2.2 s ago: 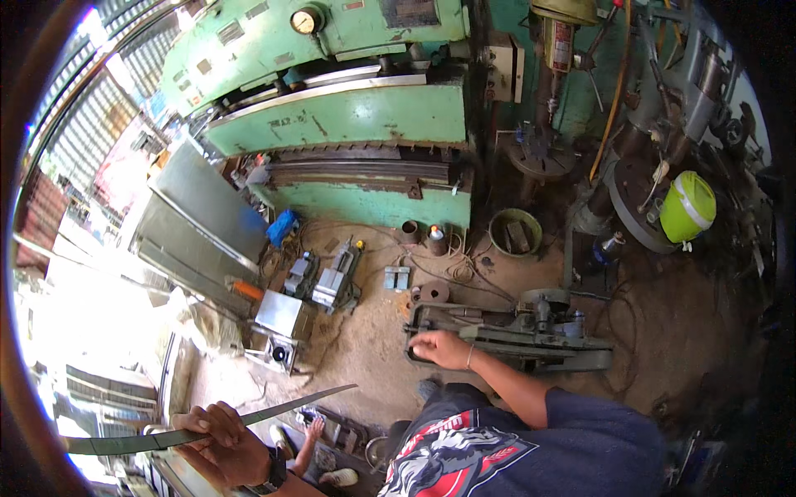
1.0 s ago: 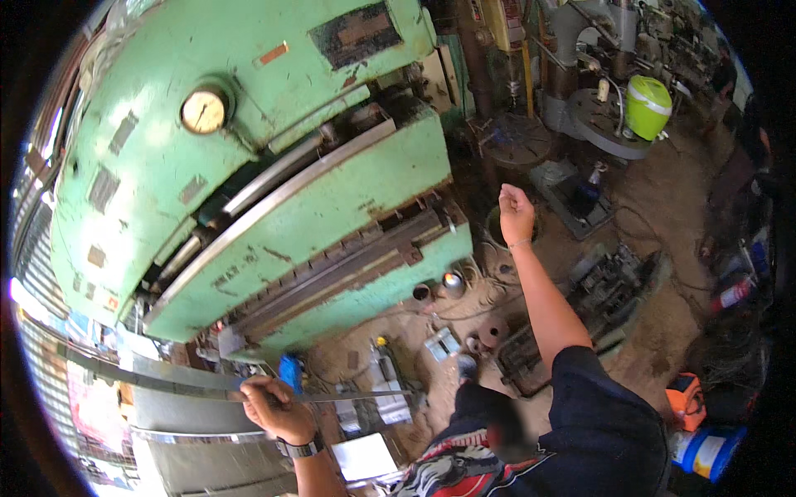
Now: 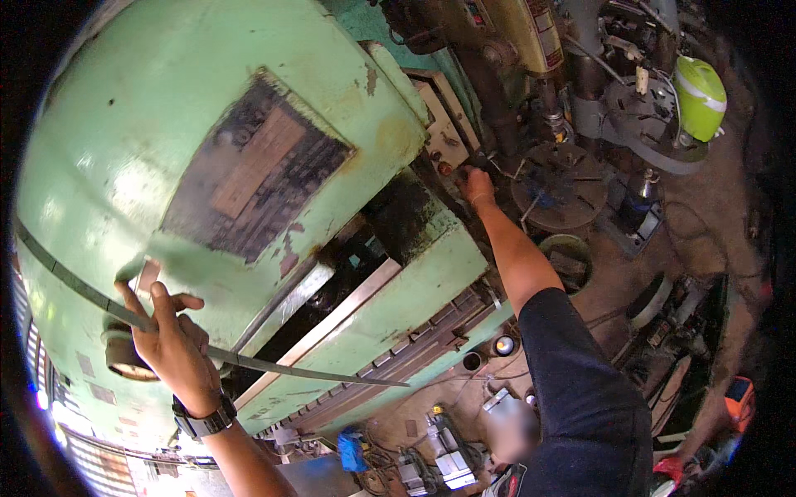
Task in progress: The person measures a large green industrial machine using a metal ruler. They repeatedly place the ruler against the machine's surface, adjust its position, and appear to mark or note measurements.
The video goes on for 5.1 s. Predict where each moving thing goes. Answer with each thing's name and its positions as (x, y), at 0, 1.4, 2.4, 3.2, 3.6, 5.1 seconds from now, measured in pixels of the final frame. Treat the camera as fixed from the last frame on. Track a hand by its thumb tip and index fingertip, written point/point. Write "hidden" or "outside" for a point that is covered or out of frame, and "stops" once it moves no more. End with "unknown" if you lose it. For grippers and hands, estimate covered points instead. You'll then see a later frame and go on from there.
long flat metal strip (ruler): (174, 338) (181, 330) (189, 341) (249, 397) (252, 464) outside
left hand: (158, 284)/(129, 276) (169, 281)/(122, 290) (162, 288)/(152, 292) (149, 353)/(148, 318) outside/(154, 477) outside
right hand: (459, 182)/(465, 170) (436, 157)/(433, 166) (404, 121)/(405, 110) (442, 373)/(443, 352) (381, 449)/(383, 439) outside

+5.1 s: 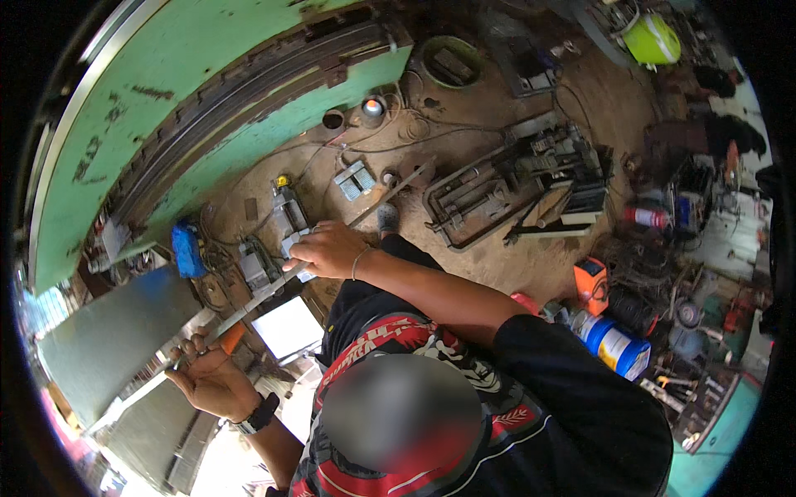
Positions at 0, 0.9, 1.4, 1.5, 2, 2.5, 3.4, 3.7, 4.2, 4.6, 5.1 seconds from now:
long flat metal strip (ruler): (255, 302) (214, 492) (206, 430) (196, 406) (242, 207) (212, 263) (298, 228) (306, 222) (302, 234) (307, 239) (305, 243)
left hand: (163, 373)/(175, 354) outside/(214, 489) (216, 441)/(220, 414) (205, 417)/(211, 388) (203, 304)/(227, 274) (200, 315)/(202, 292) (337, 295)/(329, 303) (332, 287)/(330, 296) (335, 286)/(342, 289) (327, 296)/(339, 298) (323, 306)/(335, 311)
right hand: (297, 269)/(302, 258) (433, 194)/(431, 191) (326, 186)/(306, 171) (313, 224)/(279, 198) (341, 199)/(341, 185) (276, 264)/(263, 254) (292, 225)/(291, 220) (296, 217)/(295, 213) (296, 230)/(294, 227) (305, 234)/(301, 234) (301, 238)/(299, 236)

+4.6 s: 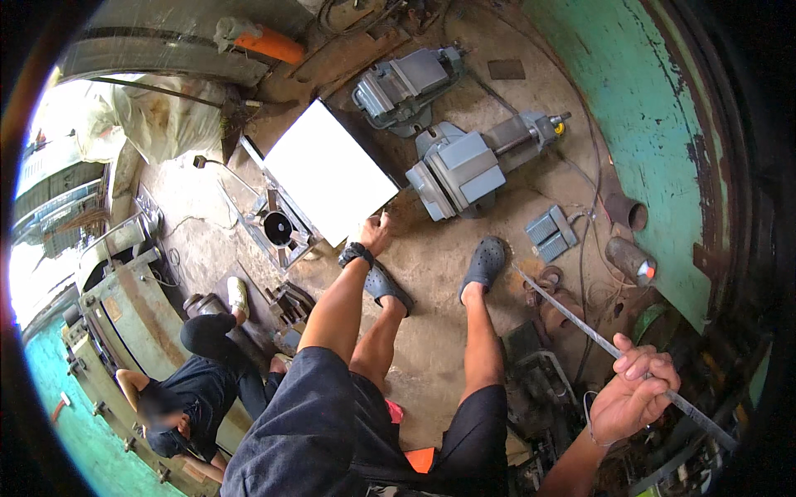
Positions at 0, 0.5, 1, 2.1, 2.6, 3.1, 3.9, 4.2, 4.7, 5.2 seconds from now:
long flat metal strip (ruler): (641, 370) (638, 369) (639, 399) (665, 400) (703, 472) hidden (678, 489) (679, 494) (683, 440) (665, 407)
shiny metal box with wire handle: (331, 173) (324, 166) (361, 230) (443, 268) (480, 260) stops
left hand: (388, 210)/(383, 226) (375, 217)/(365, 232) (408, 305)/(401, 308) (530, 275)/(514, 282) (439, 277)/(438, 270) (684, 379)/(686, 360) (528, 285)/(517, 274) (497, 294)/(491, 285) (611, 336)/(599, 337) (629, 303)/(625, 308)
right hand: (662, 389)/(655, 360) (663, 388)/(655, 357) (662, 419)/(655, 386) (679, 423)/(680, 396) unknown

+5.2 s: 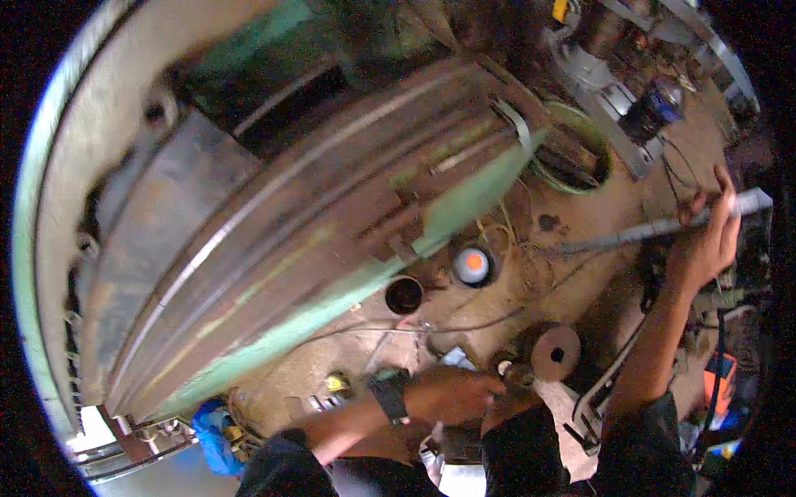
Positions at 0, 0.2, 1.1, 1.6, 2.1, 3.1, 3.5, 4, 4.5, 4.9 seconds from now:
long flat metal strip (ruler): (690, 221) (715, 190) hidden outside outside (357, 389) (385, 366) (382, 372) (378, 386) (400, 399)
left hand: (483, 400)/(498, 385) (452, 372)/(465, 355) (361, 409)/(359, 394) (409, 415)/(408, 398) (373, 436)/(367, 415) (319, 434)/(314, 407) (334, 408)/(337, 384) (335, 406)/(335, 380) (330, 414)/(315, 387) (325, 426)/(312, 392)
right hand: (729, 192)/(714, 168) (759, 162)/(744, 139) unknown

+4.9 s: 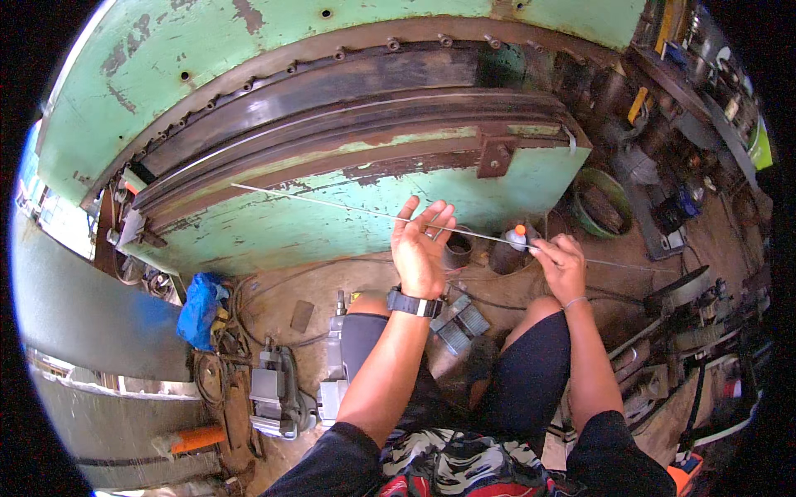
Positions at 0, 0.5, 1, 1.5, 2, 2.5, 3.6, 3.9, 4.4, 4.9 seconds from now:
long flat metal strip (ruler): (470, 234) (477, 233) (462, 226) (462, 227) (461, 226) (489, 222) stops
left hand: (418, 217)/(417, 201) (423, 224)/(423, 198) (429, 223)/(428, 195) (428, 222)/(427, 195) (429, 222)/(429, 198) (395, 343)/(397, 342) (406, 345)/(402, 356) (404, 345)/(400, 359) (409, 353)/(404, 352) (407, 353)/(401, 355)
right hand: (537, 253)/(538, 239) (550, 249)/(551, 233) (555, 246)/(554, 232) stops

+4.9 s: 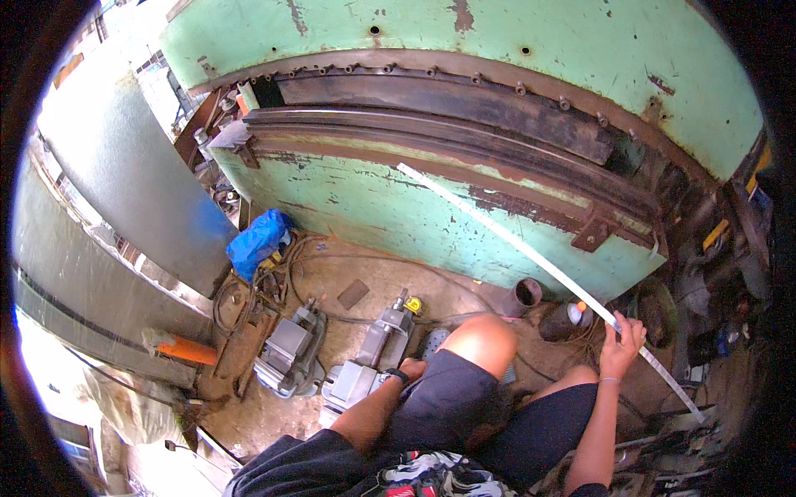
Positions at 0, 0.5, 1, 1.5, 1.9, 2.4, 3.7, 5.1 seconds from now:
long flat metal strip (ruler): (573, 287) (571, 283) (585, 278) (593, 286) (634, 299) (650, 304) (588, 332) (569, 350)
left hand: (432, 371)/(424, 371) (427, 366)/(421, 368) (417, 211)/(431, 207) (414, 163)/(429, 154) (462, 150)/(476, 147) (458, 138)/(462, 139) (580, 180)/(582, 184) (565, 164)/(569, 170)
right hand: (611, 326)/(619, 316) (611, 326)/(620, 315) (628, 323)/(636, 310) (649, 345)/(658, 329) (681, 376)/(694, 357) (695, 387)/(716, 338) (568, 449)/(553, 446) (553, 451)/(531, 447)

